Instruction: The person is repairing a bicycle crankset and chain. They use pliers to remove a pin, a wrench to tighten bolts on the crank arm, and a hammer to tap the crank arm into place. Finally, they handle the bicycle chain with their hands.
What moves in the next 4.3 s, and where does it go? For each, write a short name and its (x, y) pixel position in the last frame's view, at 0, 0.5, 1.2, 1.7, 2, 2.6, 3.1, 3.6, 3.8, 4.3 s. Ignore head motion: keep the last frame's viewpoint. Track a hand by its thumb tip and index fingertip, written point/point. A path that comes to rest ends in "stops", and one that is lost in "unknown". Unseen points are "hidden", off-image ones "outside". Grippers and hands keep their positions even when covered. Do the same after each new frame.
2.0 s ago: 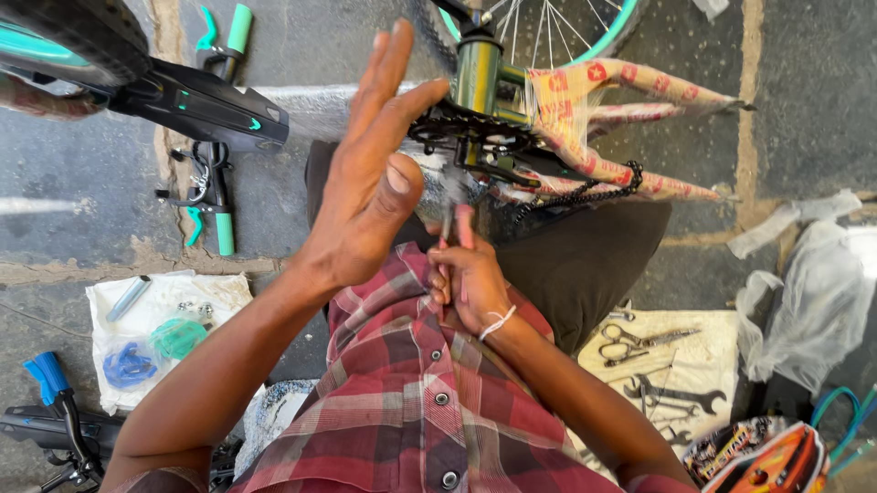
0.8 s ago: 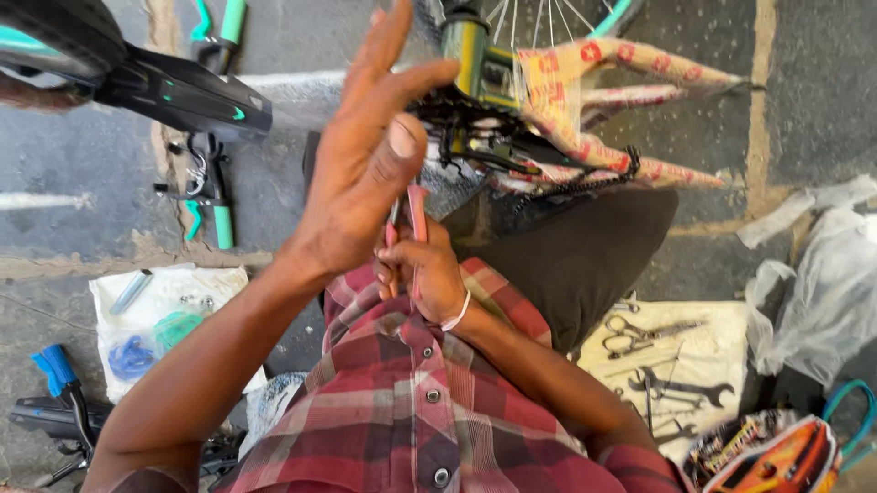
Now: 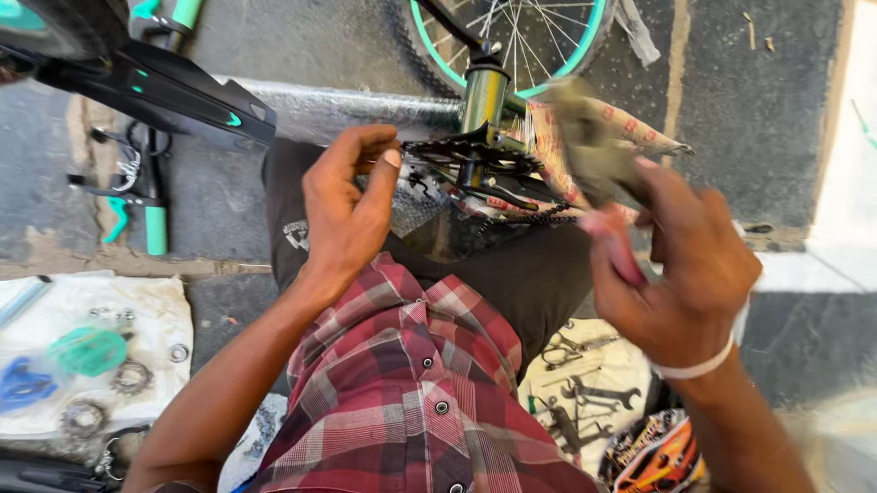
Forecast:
pink-handled pliers: (603, 185) (623, 179) (416, 251) (390, 244) (541, 319) hidden hidden hidden hidden hidden
wrapped green bicycle frame with crankset: (484, 103) (484, 103) (484, 103) (484, 103) (484, 103) (441, 116) (438, 123) (453, 128) (448, 172) (446, 182)
left hand: (388, 152)/(389, 130) (407, 165)/(396, 131) (359, 182)/(334, 138) (296, 187)/(295, 176) (453, 247)/(436, 223) (425, 205)/(415, 212) (388, 209)/(378, 198) (462, 81)/(457, 46) (450, 112)/(458, 69) (457, 105)/(463, 62)
right hand: (599, 218)/(641, 166) (570, 239)/(618, 189) (407, 282)/(417, 238) (385, 278)/(392, 234) (506, 334)/(527, 330) (512, 367)/(525, 373) (526, 358)/(540, 359) (703, 205)/(739, 203) (640, 173)/(663, 166) (623, 181)/(640, 180)

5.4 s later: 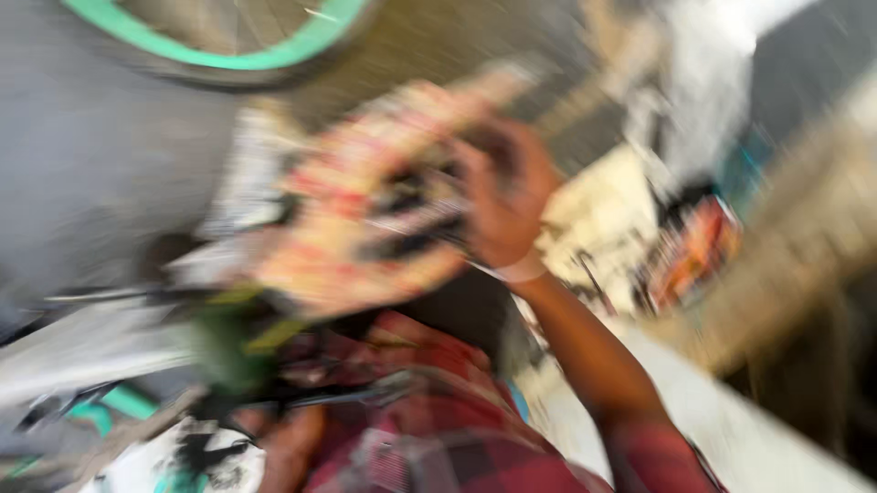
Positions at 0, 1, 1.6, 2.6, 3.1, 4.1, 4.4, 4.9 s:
pink-handled pliers: hidden (502, 297) (504, 271) outside (308, 409) (545, 99) (510, 89) (436, 77)
wrapped green bicycle frame with crankset: (233, 349) (289, 295) (240, 283) (226, 438) (226, 438) (176, 269) (174, 277) (180, 306)
metal pin punch: hidden (599, 207) hidden outside outside (196, 230) (208, 210) (149, 239)
left hand: (276, 341)/(274, 320) (339, 363)/(322, 354) (315, 349)/(302, 348) outside outside (181, 268)/(198, 225) (196, 251)/(207, 231) (154, 267)/(135, 231)
right hand: (470, 147)/(480, 129) (593, 219)/(605, 215) (502, 279)/(508, 278) outside/(540, 414) (352, 404)/(309, 248) (563, 280)/(537, 165) (538, 263)/(503, 149) (472, 228)/(460, 123)

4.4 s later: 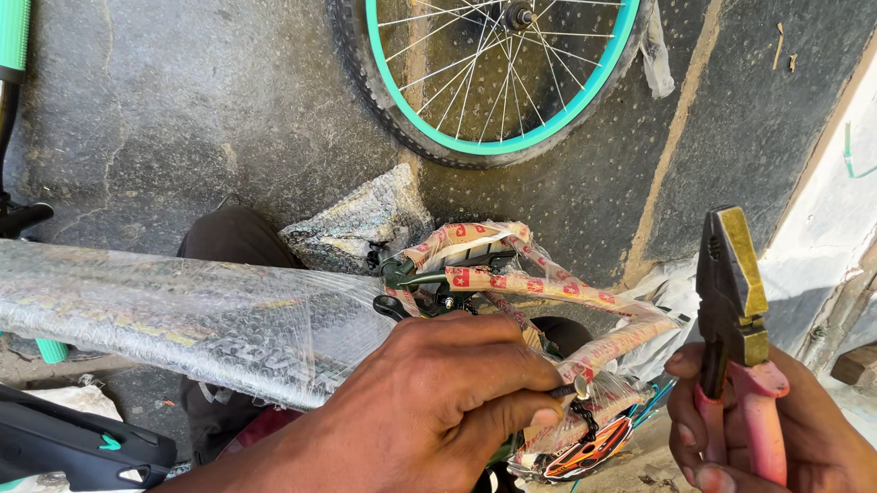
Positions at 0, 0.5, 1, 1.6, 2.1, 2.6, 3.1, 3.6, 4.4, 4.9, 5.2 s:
pink-handled pliers: (737, 342) (747, 343) (702, 334) (678, 242) (696, 258) (669, 217) (674, 317) (555, 380) hidden hidden hidden
wrapped green bicycle frame with crankset: (411, 390) (469, 458) (483, 453) (471, 437) (480, 424) (478, 425) (478, 457) (429, 460) (468, 462) (476, 453) (476, 447)
metal pin punch: (570, 389) (526, 408) (574, 397) (351, 392) (398, 372) (375, 444) outside outside (425, 452) (437, 447) (435, 452)
left hand: (549, 428)/(549, 401) (519, 438)/(512, 392) (553, 435)/(551, 406) (407, 398)/(408, 373) (420, 378)/(413, 369) (392, 433)/(390, 408) outside (360, 435)/(347, 444) (425, 472)/(453, 446) (429, 462)/(467, 432) (421, 461)/(466, 430)
right hand: (698, 475)/(684, 362) (734, 471)/(700, 351) (678, 461)/(673, 356) (621, 296)/(697, 259) (634, 293)/(720, 259) (635, 280)/(699, 240) (671, 372)/(758, 352) (581, 385)/(567, 392) (543, 490)/(535, 452) (537, 473)/(521, 431) (540, 451)/(525, 412)

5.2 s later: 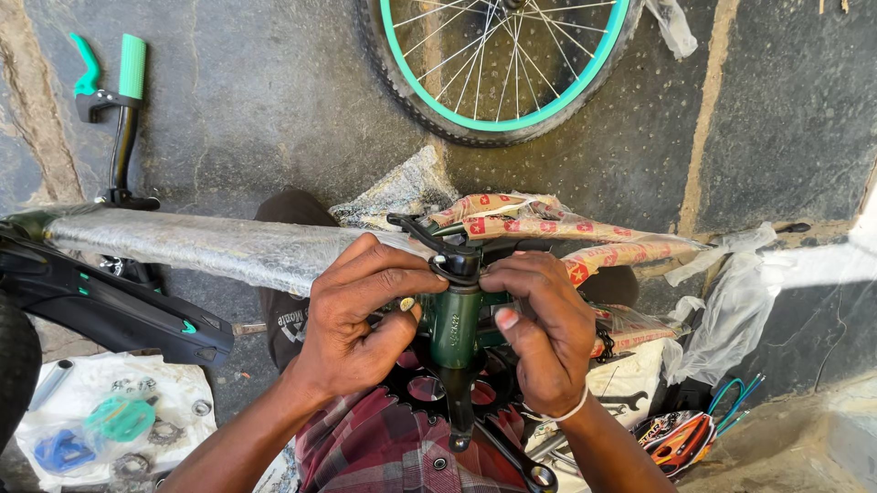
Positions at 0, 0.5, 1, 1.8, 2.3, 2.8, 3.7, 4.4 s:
wrapped green bicycle frame with crankset: (456, 326) (455, 329) (450, 296) (466, 277) (447, 269) (171, 183) stops
metal pin punch: (407, 304) (413, 304) (255, 307) (586, 328) (440, 272) (412, 408) (213, 308) (511, 366)
steel hook wrench: (562, 400) (562, 400) (562, 400) (562, 400) (562, 400) (562, 400) (562, 400) (607, 403)
left hand: (397, 315)/(434, 284) (399, 309)/(430, 284) (324, 274)/(324, 250) (576, 337)/(613, 315) (502, 303)/(492, 241) (446, 418)/(432, 384) (234, 323)/(239, 304) (521, 360)/(516, 348)
right hand: (506, 315)/(495, 284) (494, 323)/(487, 291) (510, 441)/(513, 442) (435, 349)/(434, 346) (460, 371)/(462, 361) (560, 318)/(558, 314) (569, 364)/(569, 366) (595, 405)/(600, 401)

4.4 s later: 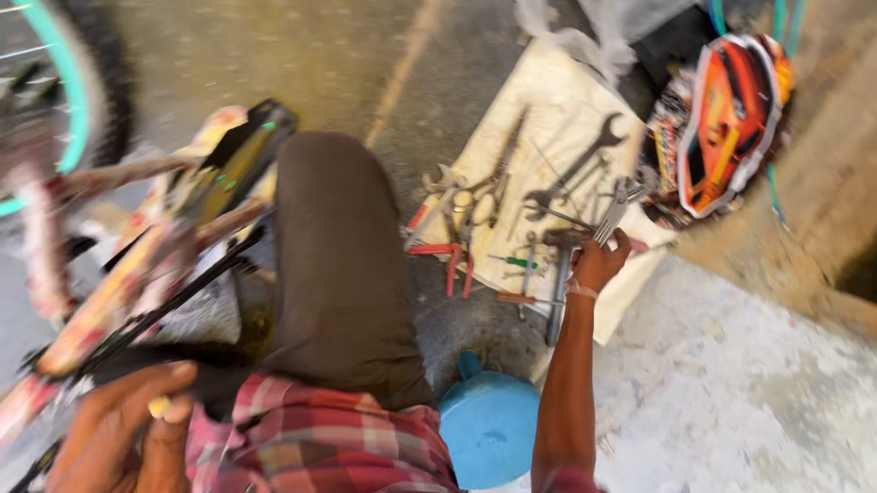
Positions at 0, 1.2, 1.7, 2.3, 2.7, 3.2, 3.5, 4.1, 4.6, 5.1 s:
wrapped green bicycle frame with crankset: (62, 349) (62, 349) (62, 349) (62, 349) (295, 201) (238, 257) (170, 310) outside outside outside
metal pin punch: (159, 407) outside outside outside outside outside outside hidden hidden hidden
steel hook wrench: (614, 214) (85, 477) (18, 437) outside outside outside (26, 318) outside (9, 314) outside
left hand: (183, 383)/(182, 366) outside outside outside outside outside outside outside (174, 423)/(171, 439) outside
right hand: (590, 231)/(598, 219) outside outside/(81, 490) outside outside outside outside/(3, 327) outside outside/(24, 357) outside

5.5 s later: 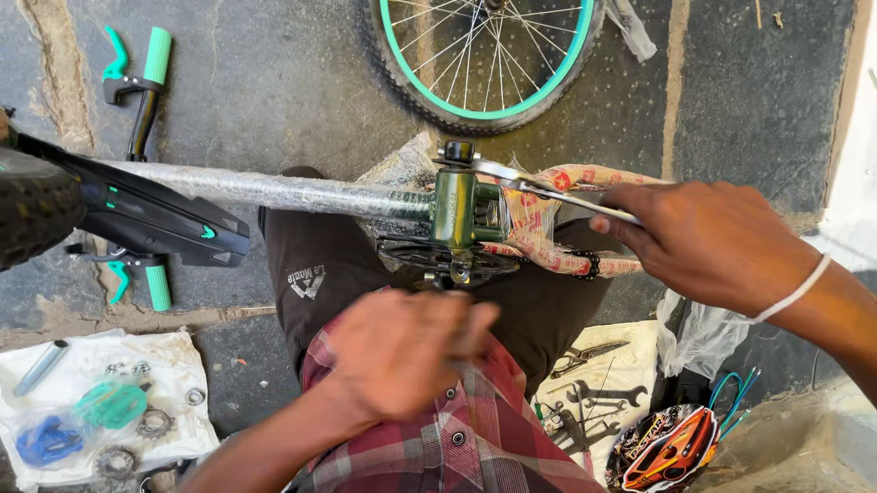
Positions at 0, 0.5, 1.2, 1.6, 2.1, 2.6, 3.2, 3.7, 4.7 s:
wrapped green bicycle frame with crankset: (455, 208) (460, 225) (441, 209) (443, 208) (433, 207) (435, 209) (431, 206) (449, 212) (418, 210)
metal pin punch: hidden (343, 333) (457, 379) hidden hidden hidden hidden hidden hidden
steel hook wrench: (559, 196) (538, 194) (540, 186) (540, 185) (532, 190) (539, 193) (536, 188) (582, 190) (268, 351)
left hand: (476, 318)/(459, 299) (368, 295)/(363, 296) (495, 328)/(466, 303) (528, 332)/(500, 304) (524, 336)/(496, 307) (525, 337)/(496, 312) (531, 335)/(504, 307) (503, 348)/(484, 326) (319, 347)/(300, 350)
right hand: (597, 228)/(602, 201) (610, 213)/(629, 197) (611, 209)/(654, 202) (609, 200)/(664, 197) (613, 213)/(659, 213) (601, 219)/(653, 217) (575, 214)/(630, 204) (625, 211)/(663, 208) (441, 173)/(399, 124)

